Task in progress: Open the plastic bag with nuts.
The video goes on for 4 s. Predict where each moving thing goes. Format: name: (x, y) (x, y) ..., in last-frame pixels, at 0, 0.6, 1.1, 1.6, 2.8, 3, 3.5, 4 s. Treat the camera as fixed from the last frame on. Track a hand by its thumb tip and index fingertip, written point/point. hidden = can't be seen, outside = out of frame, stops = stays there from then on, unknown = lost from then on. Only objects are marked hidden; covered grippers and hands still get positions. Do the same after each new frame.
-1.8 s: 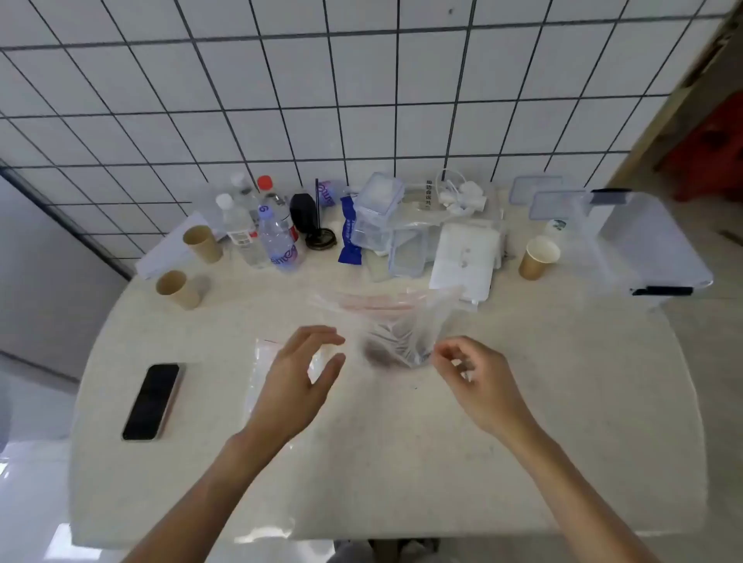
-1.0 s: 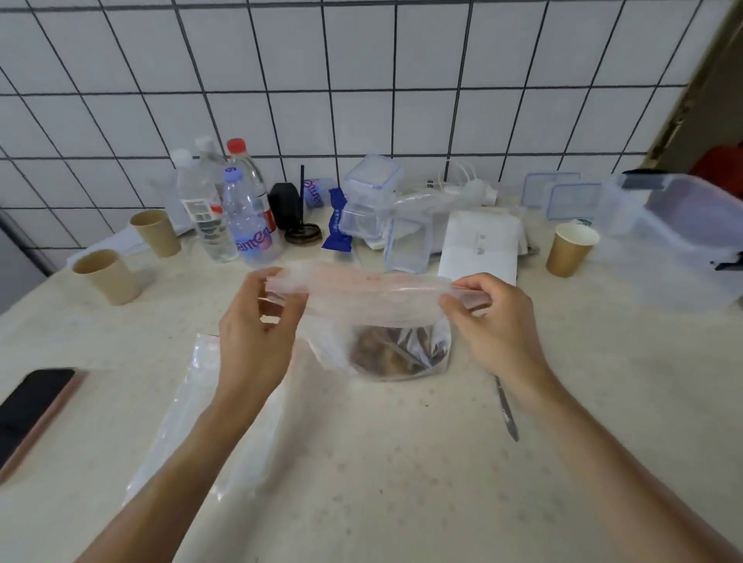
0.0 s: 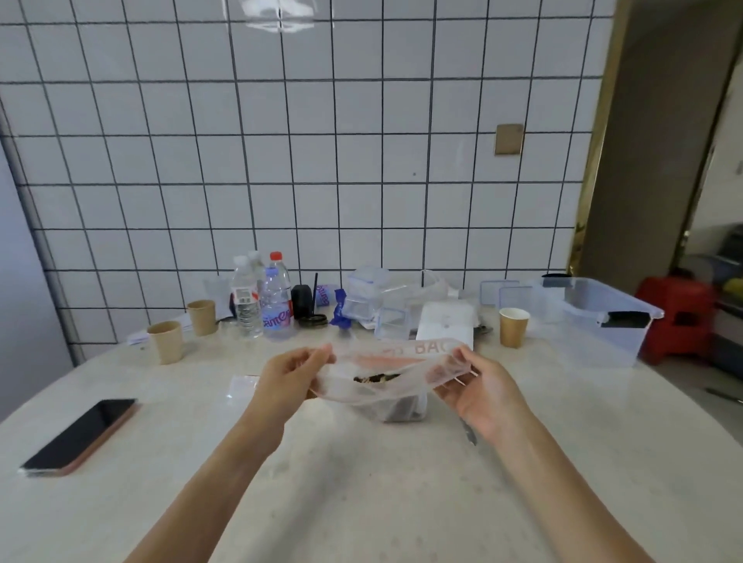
left hand: (327, 345)/(336, 362) (330, 350)/(341, 355) (328, 347)/(347, 351) (324, 375)/(335, 373) (351, 351)/(340, 336) (353, 354)/(352, 345) (348, 363)/(354, 370) (346, 347)/(333, 391)
right hand: (454, 349)/(448, 357) (442, 352)/(430, 348) (437, 345)/(420, 350) (443, 371)/(433, 377) (431, 340)/(449, 329) (427, 349)/(424, 345) (419, 360)/(409, 367) (401, 355)/(439, 383)

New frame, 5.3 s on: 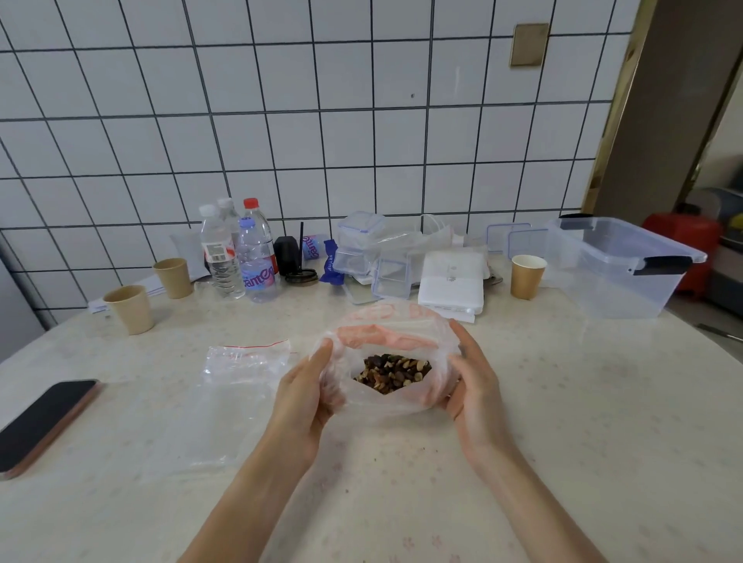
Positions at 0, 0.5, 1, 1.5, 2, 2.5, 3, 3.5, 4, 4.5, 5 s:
plastic bag of mixed nuts: (389, 364) (386, 379) (390, 381) (389, 381) (390, 383) (391, 381) (390, 384) (392, 389) (388, 389) (394, 389) (390, 401)
left hand: (332, 339)/(340, 353) (333, 350)/(321, 363) (363, 360)/(349, 340) (340, 344)/(345, 337) (338, 350)/(312, 364) (341, 381)/(349, 383) (343, 365)/(362, 366) (351, 356)/(337, 389) (353, 350)/(366, 372) (369, 381)/(377, 378) (373, 426)/(353, 366)
right hand: (447, 358)/(442, 318) (449, 344)/(437, 359) (412, 368)/(441, 325) (428, 343)/(425, 365) (433, 347)/(456, 373) (442, 381)/(433, 386) (446, 381)/(452, 344) (422, 352)/(416, 357) (438, 361)/(434, 366) (410, 370)/(409, 358) (435, 424)/(428, 388)

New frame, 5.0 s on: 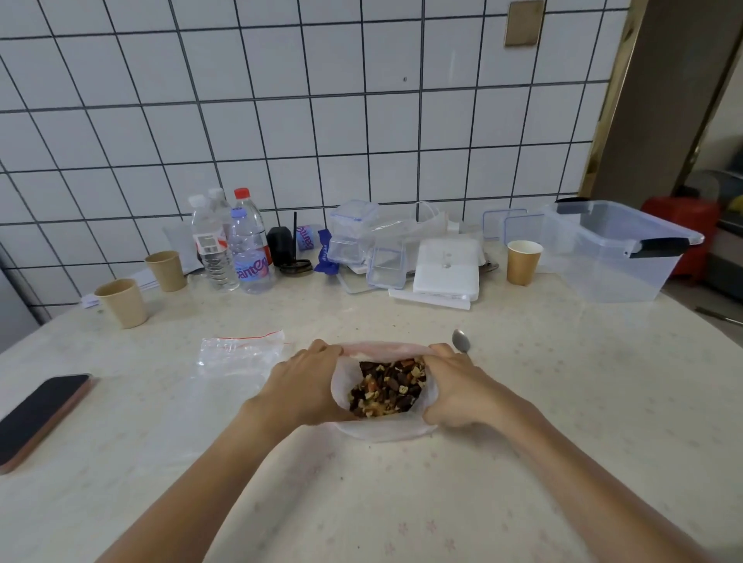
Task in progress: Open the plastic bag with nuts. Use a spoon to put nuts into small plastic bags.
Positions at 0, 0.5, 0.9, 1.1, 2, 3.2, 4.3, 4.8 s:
plastic bag of mixed nuts: (384, 389) (376, 344) (373, 335) (375, 337) (377, 335) (377, 352) stops
small clear zip bag: (217, 395) (217, 395) (217, 395) (217, 395) (217, 395) (242, 370) (383, 398) (376, 377)
left hand: (367, 414)/(347, 354) (366, 356)/(340, 321) (329, 342)/(343, 327) (342, 359)/(351, 319) (358, 354)/(345, 311) (224, 349)/(224, 355) (349, 322)/(341, 338) (328, 306)/(320, 312)
right hand: (430, 410)/(423, 375) (403, 371)/(404, 324) (410, 361)/(407, 320) (419, 360)/(403, 316) (406, 353)/(405, 313) (374, 413)/(371, 408) (369, 371)/(381, 325) (435, 323)/(443, 319)

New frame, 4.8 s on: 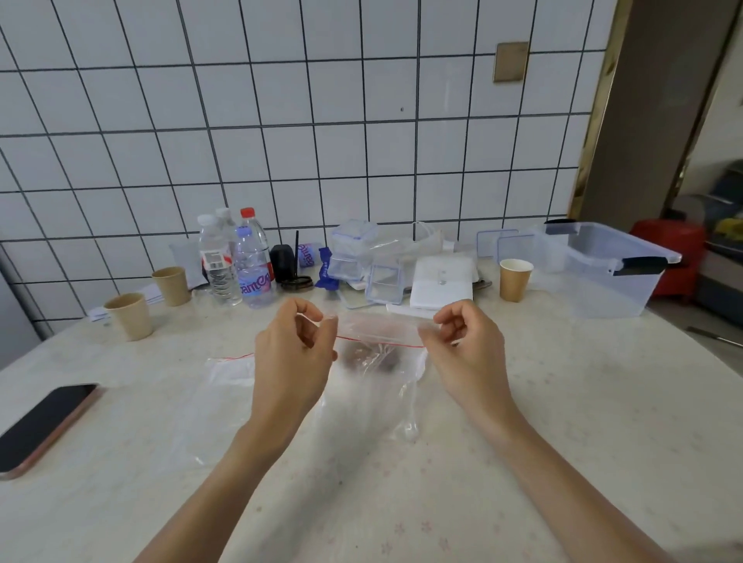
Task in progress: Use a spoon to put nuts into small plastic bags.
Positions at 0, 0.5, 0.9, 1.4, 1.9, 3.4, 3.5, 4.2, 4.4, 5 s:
small clear zip bag: (374, 383) (380, 348) (386, 347) (380, 351) (382, 344) (371, 333) (372, 334) (383, 344) stops
left hand: (329, 316)/(322, 321) (343, 322)/(350, 321) (353, 337)/(354, 345) (367, 357)/(340, 356) (348, 354)/(341, 347) (338, 343)/(331, 339) (344, 347)/(334, 343) (353, 335)/(367, 336) (343, 339)/(356, 338) (354, 343)/(345, 347)
right hand: (429, 332)/(436, 329) (424, 320)/(424, 328) (428, 331)/(440, 344) (401, 351)/(415, 358) (422, 352)/(422, 346) (412, 342)/(416, 337) (413, 345)/(422, 339) (418, 332)/(422, 344) (418, 335)/(414, 339) (412, 341)/(411, 340)

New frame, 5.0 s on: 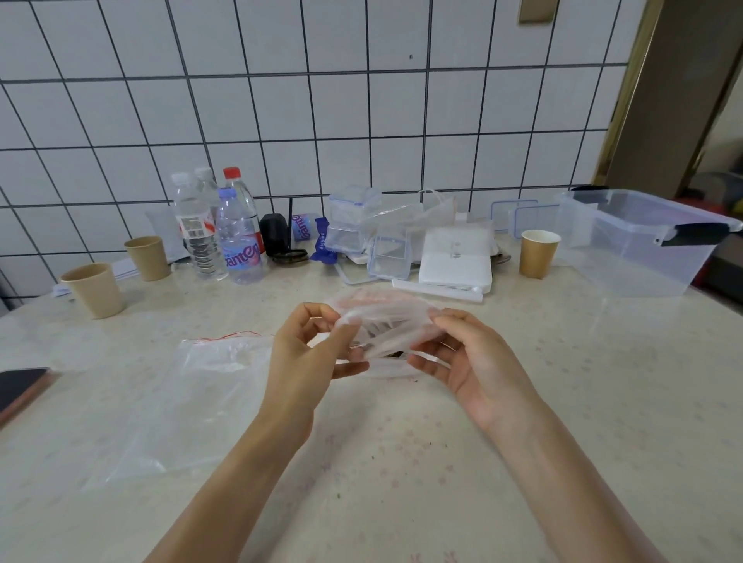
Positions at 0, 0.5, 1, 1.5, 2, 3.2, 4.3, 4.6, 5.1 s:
small clear zip bag: (389, 329) (387, 342) (392, 372) (386, 387) (392, 381) (386, 413) stops
metal spoon: hidden hidden hidden (484, 356) (484, 356) (484, 356) (445, 323) (438, 328) (433, 315)
left hand: (356, 321)/(344, 326) (333, 347)/(356, 338) (369, 364)/(387, 355) (373, 393)/(384, 354) (361, 375)/(385, 384) (379, 428)/(360, 406) (323, 312)/(295, 306) (346, 308)/(334, 321) (323, 312)/(336, 314)
right hand: (429, 319)/(428, 318) (431, 329)/(437, 341) (435, 339)/(407, 351) (409, 382)/(383, 353) (418, 368)/(391, 368) (393, 427)/(397, 404) (469, 331)/(460, 336) (454, 316)/(448, 329) (455, 277)/(445, 308)

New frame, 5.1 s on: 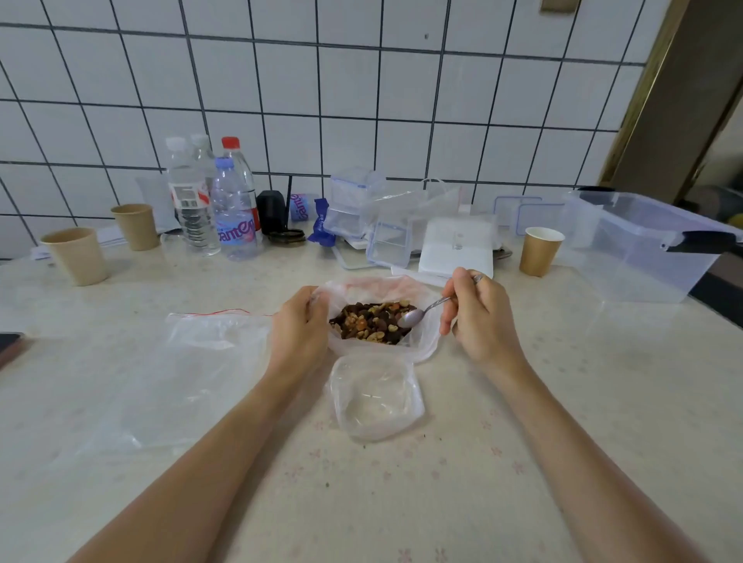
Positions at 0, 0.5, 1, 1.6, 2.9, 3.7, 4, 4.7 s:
metal spoon: (435, 304) (430, 314) (422, 317) (411, 308) (425, 320) (420, 327) (417, 327) (420, 310)
left hand: (319, 294)/(333, 298) (326, 290)/(344, 308) (325, 286)/(346, 301) (333, 289)/(322, 271) (366, 344)/(349, 361) (337, 311)/(335, 317) (339, 309)/(342, 321) (344, 295)/(314, 291)
right hand: (461, 267)/(447, 298) (443, 298)/(427, 312) (439, 306)/(419, 316) (437, 297)/(417, 307) (466, 268)/(449, 308) (441, 299)/(424, 324) (427, 310)/(412, 327) (457, 289)/(430, 308)

